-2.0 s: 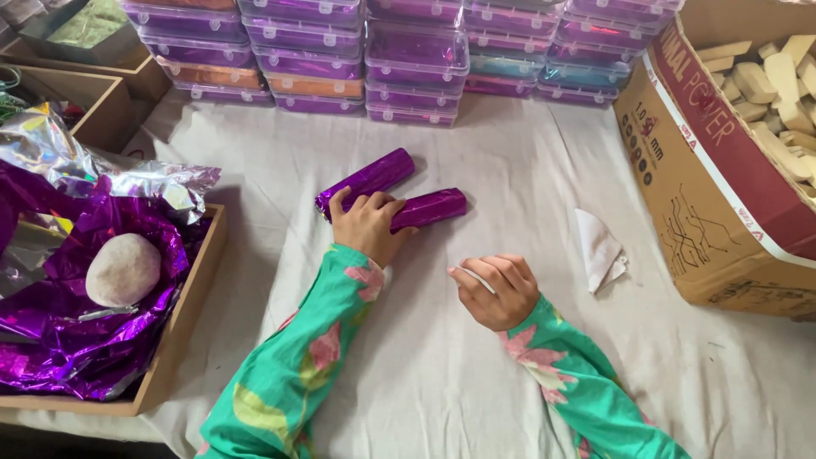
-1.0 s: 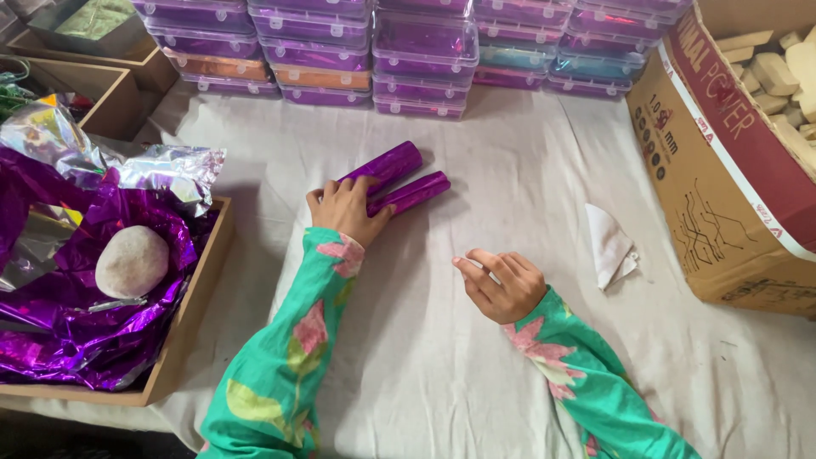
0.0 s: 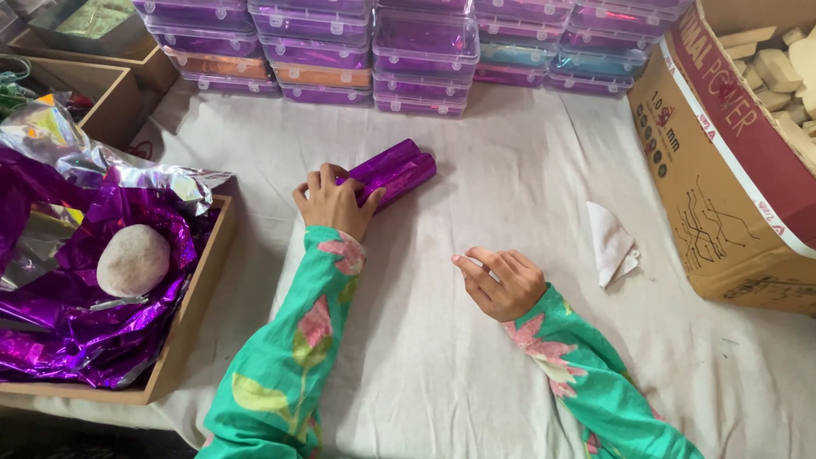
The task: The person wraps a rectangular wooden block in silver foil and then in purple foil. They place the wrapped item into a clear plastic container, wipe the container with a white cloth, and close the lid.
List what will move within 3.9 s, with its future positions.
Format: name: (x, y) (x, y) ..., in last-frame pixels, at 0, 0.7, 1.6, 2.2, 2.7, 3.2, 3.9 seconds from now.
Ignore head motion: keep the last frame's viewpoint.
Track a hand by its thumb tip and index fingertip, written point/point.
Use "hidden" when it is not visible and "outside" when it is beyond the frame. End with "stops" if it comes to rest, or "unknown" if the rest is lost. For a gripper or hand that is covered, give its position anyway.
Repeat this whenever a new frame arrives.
white cloth: (611, 245) (611, 245) (519, 227) (479, 248) (470, 234) (481, 241) (485, 238)
left hand: (381, 193)/(360, 189) (390, 193)/(365, 174) (435, 220)/(434, 198) (470, 248)/(455, 241) (462, 232)/(464, 232) (471, 245)/(454, 216) (461, 232)/(445, 218)
right hand: (470, 265)/(458, 256) (469, 264)/(457, 255) (521, 237)/(525, 225) (484, 252)/(482, 214) (476, 250)/(473, 227) (505, 234)/(492, 228) (528, 222)/(506, 212)

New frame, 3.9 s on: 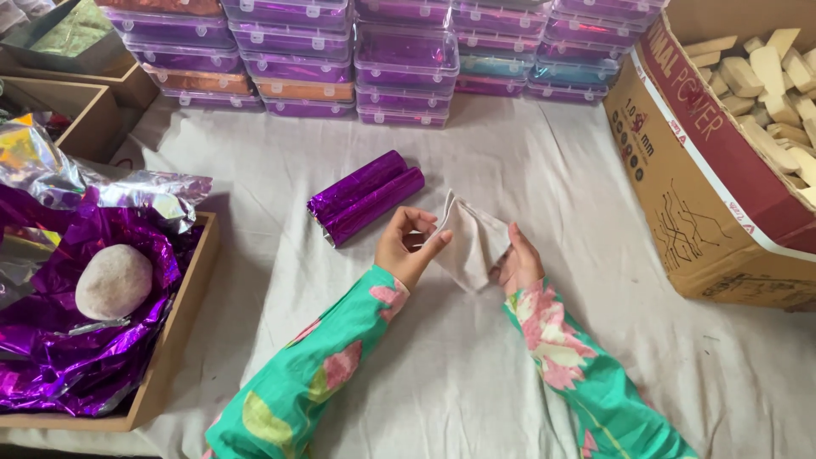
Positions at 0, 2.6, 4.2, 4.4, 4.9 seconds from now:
white cloth: (472, 242) (501, 252) (503, 254) (515, 253) (645, 228)
clear plastic hinged container: hidden hidden outside (361, 440) (542, 266)
right hand: (513, 225)/(492, 216) (502, 235)/(497, 214) (494, 237)/(491, 215) (508, 232)/(508, 213) (592, 198)/(591, 184)

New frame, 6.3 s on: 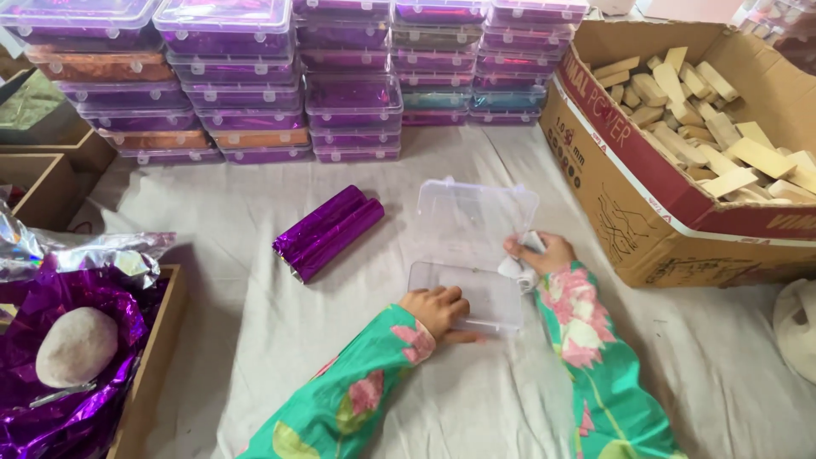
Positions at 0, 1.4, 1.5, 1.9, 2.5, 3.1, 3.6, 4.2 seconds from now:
white cloth: (523, 258) (505, 261) (507, 259) (509, 260) (504, 267) (509, 260) (515, 255) (502, 259)
clear plastic hinged container: (472, 259) (445, 263) (447, 260) (449, 260) (439, 266) (452, 250) stops
left hand: (478, 336)/(459, 313) (446, 277)/(440, 269) (442, 278)/(439, 267) (436, 286)/(433, 274) (421, 300)/(409, 284) (350, 296)/(333, 277) outside/(12, 419) (421, 322)/(424, 286)
right hand: (509, 244)/(522, 234) (493, 235)/(497, 237) (496, 233)/(498, 235) (500, 233)/(502, 234) (497, 236)/(505, 240) (504, 229)/(508, 232) (503, 227)/(508, 228) (493, 241)/(497, 236)

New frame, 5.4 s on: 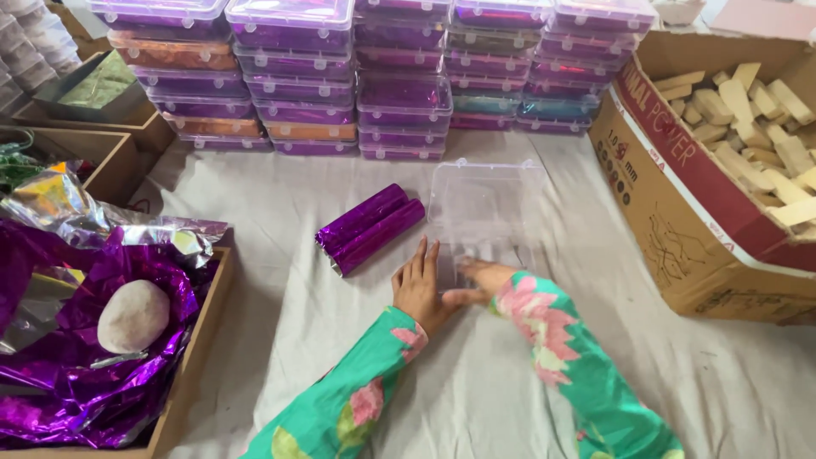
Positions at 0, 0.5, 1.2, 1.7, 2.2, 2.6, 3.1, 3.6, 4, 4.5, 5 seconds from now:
white cloth: (472, 264) (473, 265) (470, 262) (476, 263) (450, 253) (483, 271) (493, 288) (456, 271) (474, 260) (466, 274) (491, 265)
clear plastic hinged container: (485, 232) (483, 233) (487, 233) (484, 232) (488, 231) (486, 232) (493, 231) (495, 233) (502, 231) (491, 235) (487, 232)
left hand: (462, 298)/(432, 243) (465, 302)/(431, 242) (466, 303)/(436, 244) (469, 305)/(436, 245) (464, 301)/(436, 243) (469, 304)/(434, 244) (463, 302)/(434, 242) (465, 304)/(436, 245) (470, 303)/(440, 246) (471, 310)/(450, 245) (477, 303)/(437, 246)
right hand: (456, 301)/(468, 265) (470, 272)/(459, 252) (466, 276)/(483, 272) (475, 267)/(487, 267) (439, 297)/(447, 273) (466, 265)/(476, 260) (467, 293)/(500, 292) (448, 296)/(448, 290) (469, 276)/(464, 256) (468, 283)/(465, 284) (479, 270)/(484, 255)

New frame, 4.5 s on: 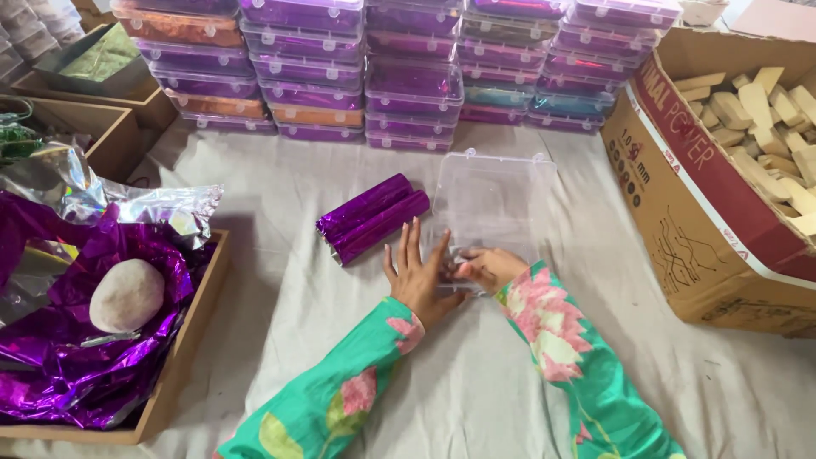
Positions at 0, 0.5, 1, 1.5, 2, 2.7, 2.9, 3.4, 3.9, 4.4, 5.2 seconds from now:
white cloth: (462, 263) (488, 254) (488, 265) (463, 253) (460, 264) (462, 261) (492, 259) (455, 261) (458, 256) (462, 266) (488, 274)
left hand: (465, 299)/(445, 232) (471, 292)/(433, 232) (470, 292)/(430, 232) stops
right hand: (462, 271)/(460, 273) (475, 259)/(481, 243) (475, 257)/(476, 261) (459, 268)/(456, 253) (455, 279)/(462, 279) (461, 267)/(459, 267) (484, 251)/(487, 254) (458, 263)/(448, 262) (449, 279)/(452, 280) (450, 278)/(456, 278) (468, 268)/(518, 272)

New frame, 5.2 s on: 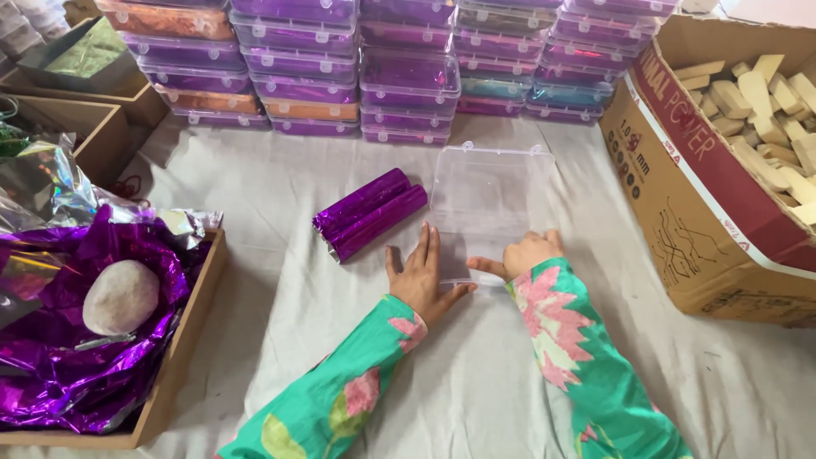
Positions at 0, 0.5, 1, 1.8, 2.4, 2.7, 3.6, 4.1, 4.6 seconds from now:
white cloth: (491, 273) (461, 274) (499, 256) (479, 243) (453, 264) (496, 245) (477, 263) (495, 267) (492, 249)
right hand: (471, 268)/(521, 271) (454, 293)/(451, 271) (498, 238)/(501, 227) (471, 267)/(480, 244) (446, 281)/(447, 276) (476, 255)/(484, 249) (470, 263)/(475, 265) (492, 247)/(496, 271) (484, 256)/(486, 252)

